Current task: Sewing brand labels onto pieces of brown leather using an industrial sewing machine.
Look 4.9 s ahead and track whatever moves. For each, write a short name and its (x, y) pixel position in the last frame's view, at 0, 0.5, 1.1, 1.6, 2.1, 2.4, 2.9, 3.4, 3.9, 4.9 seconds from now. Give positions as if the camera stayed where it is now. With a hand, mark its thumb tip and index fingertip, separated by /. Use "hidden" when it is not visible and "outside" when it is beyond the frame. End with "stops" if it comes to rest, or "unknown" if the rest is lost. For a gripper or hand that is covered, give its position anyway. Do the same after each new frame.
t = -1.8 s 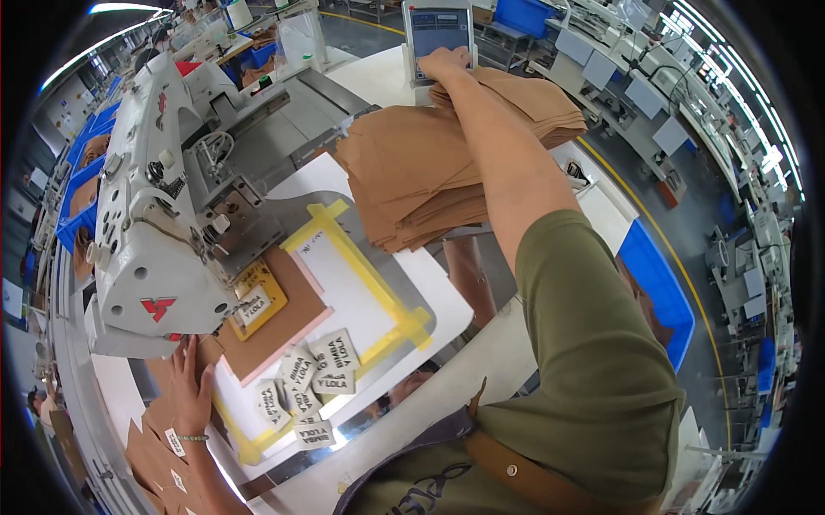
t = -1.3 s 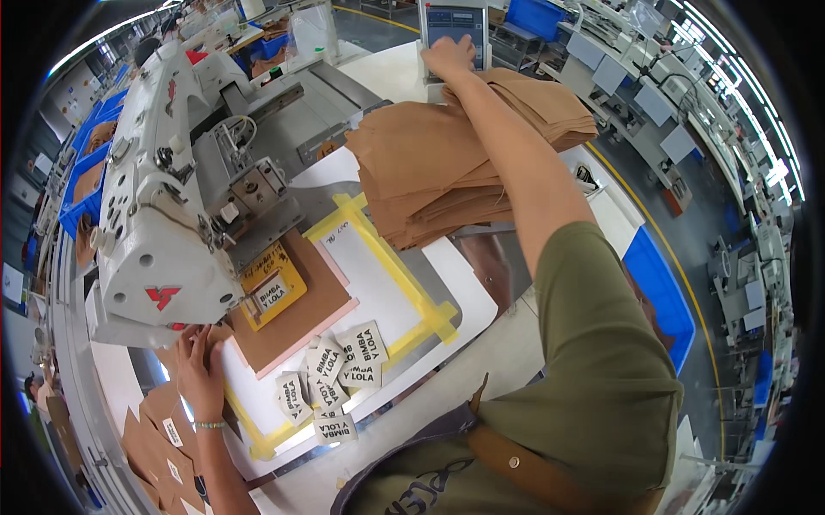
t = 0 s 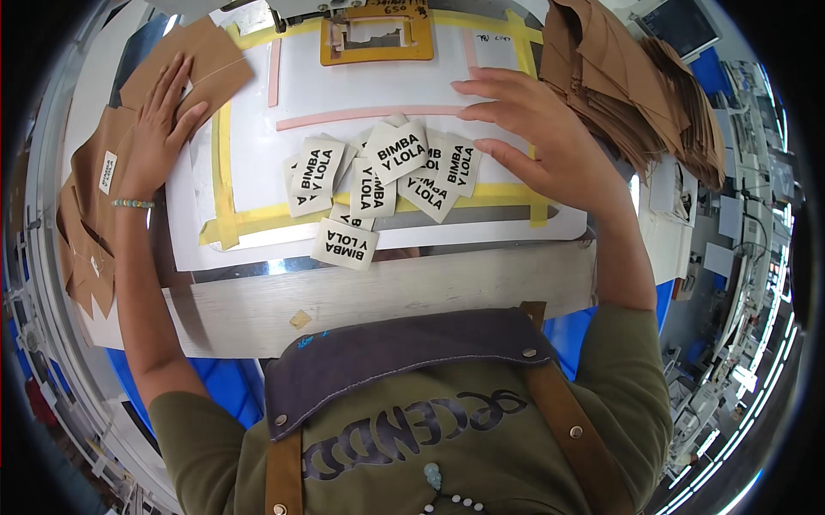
brown leather piece with label: (191, 77) (183, 97) stops
brown leather piece: hidden hidden (610, 58) (507, 20) (411, 89) (409, 74) (434, 67) (398, 69) (367, 67) (370, 64)
left hand: (201, 103)/(190, 57) (354, 286)/(376, 147) (387, 210)/(421, 126) (401, 111)/(442, 49) (292, 117)/(315, 91) (297, 124)/(322, 96) (352, 114)/(358, 105) (327, 134)/(341, 116) (280, 120)/(293, 95) (266, 140)/(277, 116)
right hand: (482, 147)/(469, 118) (493, 97)/(496, 65) (648, 80)/(643, 68) (437, 100)/(426, 91) (466, 140)/(462, 85) (455, 94)/(457, 41) (500, 94)/(514, 50) (458, 133)/(457, 73) (459, 122)/(470, 61) (459, 150)/(447, 100)

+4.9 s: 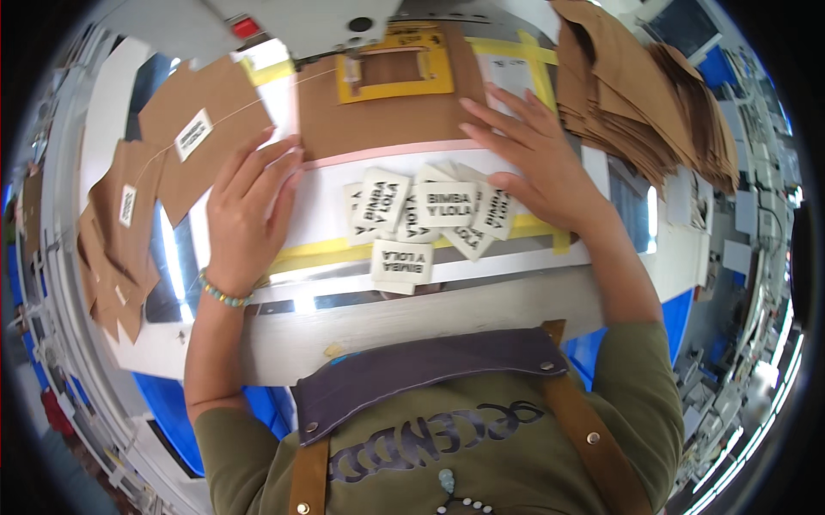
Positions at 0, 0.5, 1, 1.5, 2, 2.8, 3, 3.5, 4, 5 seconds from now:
white BIMBA Y LOLA label: (449, 205) (449, 205) (449, 205) (449, 205) (409, 101) (390, 73) (392, 74) (387, 76) (381, 77) (389, 54)
left hand: (289, 178)/(298, 154) (315, 201)/(324, 144) (302, 190)/(318, 143) (299, 191)/(314, 145) (307, 178)/(318, 134) (359, 138)/(365, 85) (364, 138)/(373, 87) (350, 130)/(352, 85) (330, 132)/(327, 89) (314, 138)/(320, 86)
right hand: (482, 180)/(466, 129) (494, 183)/(474, 136) (491, 171)/(469, 131) (471, 203)/(464, 161) (449, 117)/(440, 102) (432, 96)/(419, 78) (442, 100)/(426, 86) (419, 101)/(388, 92) (423, 98)/(381, 89) (389, 106)/(379, 66)

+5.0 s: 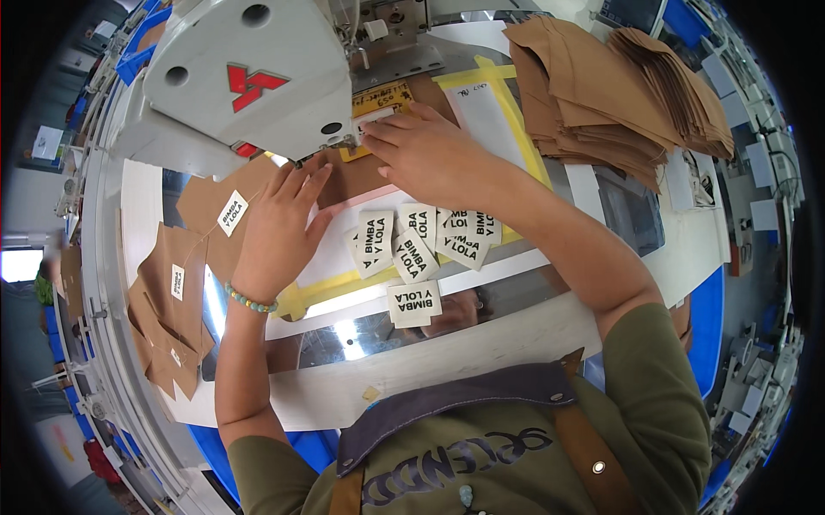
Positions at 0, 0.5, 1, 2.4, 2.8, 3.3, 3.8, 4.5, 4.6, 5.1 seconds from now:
brown leather piece with label: (229, 212) (229, 212) (229, 212) (229, 212) (229, 212) (229, 212) (229, 212) (205, 247) (203, 249) (187, 246)
brown leather piece: (363, 165) (363, 165) (363, 165) (363, 165) (363, 165) (370, 168) (330, 185) (249, 196) (250, 200) (230, 187)
white BIMBA Y LOLA label: (375, 126) (375, 128) (351, 150) (356, 127) (359, 139) (359, 139) (322, 188) (248, 190) (248, 194) (229, 184)
small stack of white labels: (414, 303) (414, 303) (414, 303) (414, 303) (414, 303) (414, 303) (414, 303) (414, 274) (414, 271) (414, 254)
left hand: (329, 209)/(325, 166) (346, 202)/(340, 153) (353, 195)/(358, 162) (338, 176)/(336, 148) (298, 199)/(284, 159) (327, 202)/(314, 163) (271, 229)/(280, 217) (194, 223)/(190, 193) (202, 224)/(193, 197) (228, 222)/(214, 193)
right hand: (385, 171)/(369, 139) (391, 211)/(413, 199) (407, 172)/(424, 165) (419, 174)/(433, 169) (413, 171)/(428, 163) (430, 183)/(430, 169) (452, 185)/(457, 175) (416, 337)/(393, 336) (415, 335)/(395, 333) (438, 269)/(398, 265)

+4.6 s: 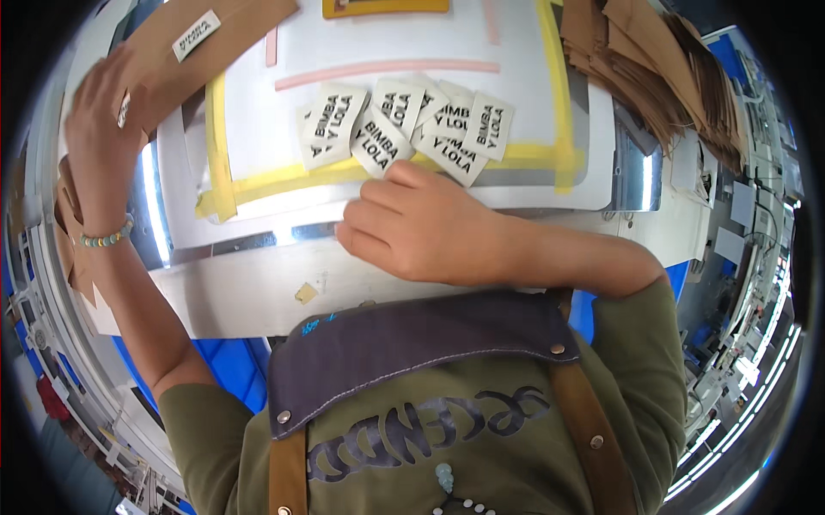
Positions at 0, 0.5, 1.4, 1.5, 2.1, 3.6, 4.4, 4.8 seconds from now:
brown leather piece: (196, 41) (179, 39) (175, 44) stops
brown leather piece: hidden hidden (633, 13) (638, 13) outside (383, 19) stops
white BIMBA Y LOLA label: (196, 35) (178, 35) (175, 42) stops
small stack of white labels: (391, 156) (403, 122) (415, 139) stops
left hand: (133, 81)/(130, 49) (167, 83)/(159, 50) (250, 78)/(261, 37) (258, 79)/(271, 34) (414, 63)/(433, 35) (277, 110)/(295, 60) (298, 115)/(305, 58) (297, 124)/(303, 64)
right hand: (373, 234)/(349, 227) (426, 151)/(375, 135) (661, 24)/(664, 21) (669, 20)/(670, 16) (470, 78)/(455, 57) (489, 94)/(480, 52) (487, 98)/(472, 54) (487, 100)/(470, 58)

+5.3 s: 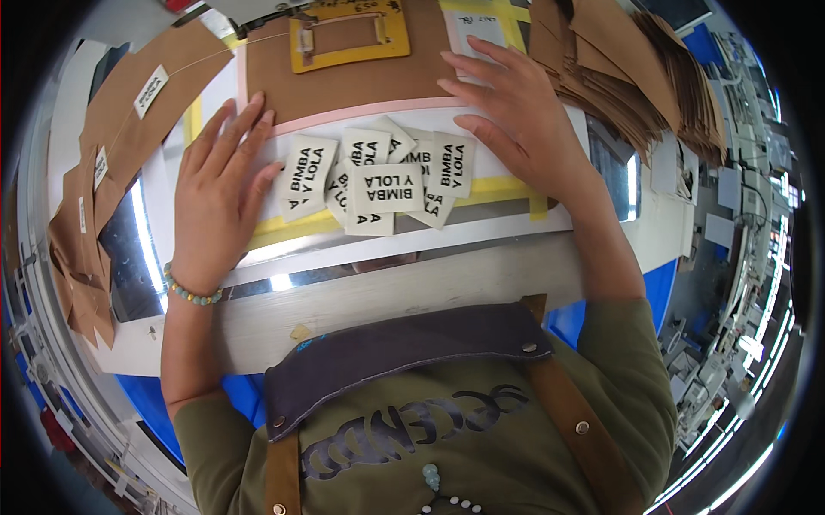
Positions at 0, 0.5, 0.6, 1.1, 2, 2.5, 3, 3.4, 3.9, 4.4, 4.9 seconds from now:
white BIMBA Y LOLA label: (451, 165) (451, 165) (451, 165) (423, 84) (364, 36) (347, 38) stops
white BIMBA Y LOLA label: hidden hidden hidden (392, 31) outside outside outside outside (392, 62) (399, 102) (303, 127)
left hand: (262, 167)/(268, 114) (252, 159)/(250, 105) (264, 160)/(264, 107) (307, 92)/(319, 58) (371, 179)/(397, 125) (314, 96)/(323, 51) (311, 94)/(320, 55) (313, 95)/(319, 56) (293, 82)/(304, 52) (288, 82)/(297, 50) (273, 84)/(281, 46)
right hand: (461, 129)/(446, 90) (477, 125)/(477, 113) (473, 124)/(463, 111) (451, 82)/(455, 78) (384, 13)/(373, 14) (368, 26)/(359, 26) (406, 15)/(391, 7) outside (419, 51)/(382, 50) (428, 71)/(396, 57) (389, 142)/(338, 124)

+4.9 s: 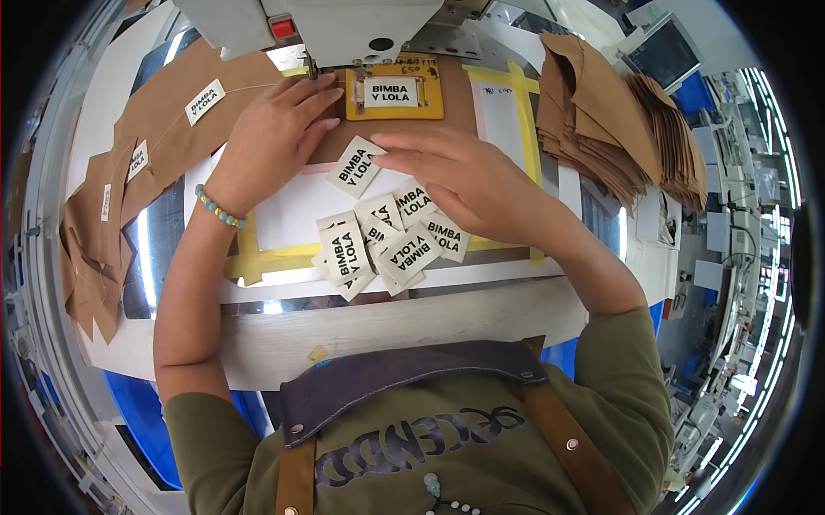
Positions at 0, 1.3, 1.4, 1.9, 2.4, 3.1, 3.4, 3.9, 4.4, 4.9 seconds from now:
white BIMBA Y LOLA label: (391, 93) (384, 95) (385, 95) (379, 79) (383, 75) (350, 94) (349, 95) (347, 92) (334, 81) (338, 81)
white BIMBA Y LOLA label: (357, 166) (338, 188) stops
left hand: (323, 122)/(334, 89) (327, 165)/(348, 113) (369, 219)/(400, 139) unknown
right hand: (422, 189)/(382, 168) (415, 117)/(381, 108) (413, 119)/(379, 105) (407, 101)/(371, 84) (443, 117)/(410, 96) (508, 111)/(492, 94) (509, 109)/(492, 92) (508, 105)/(493, 88) (500, 109)/(484, 92) (483, 125)/(467, 107)

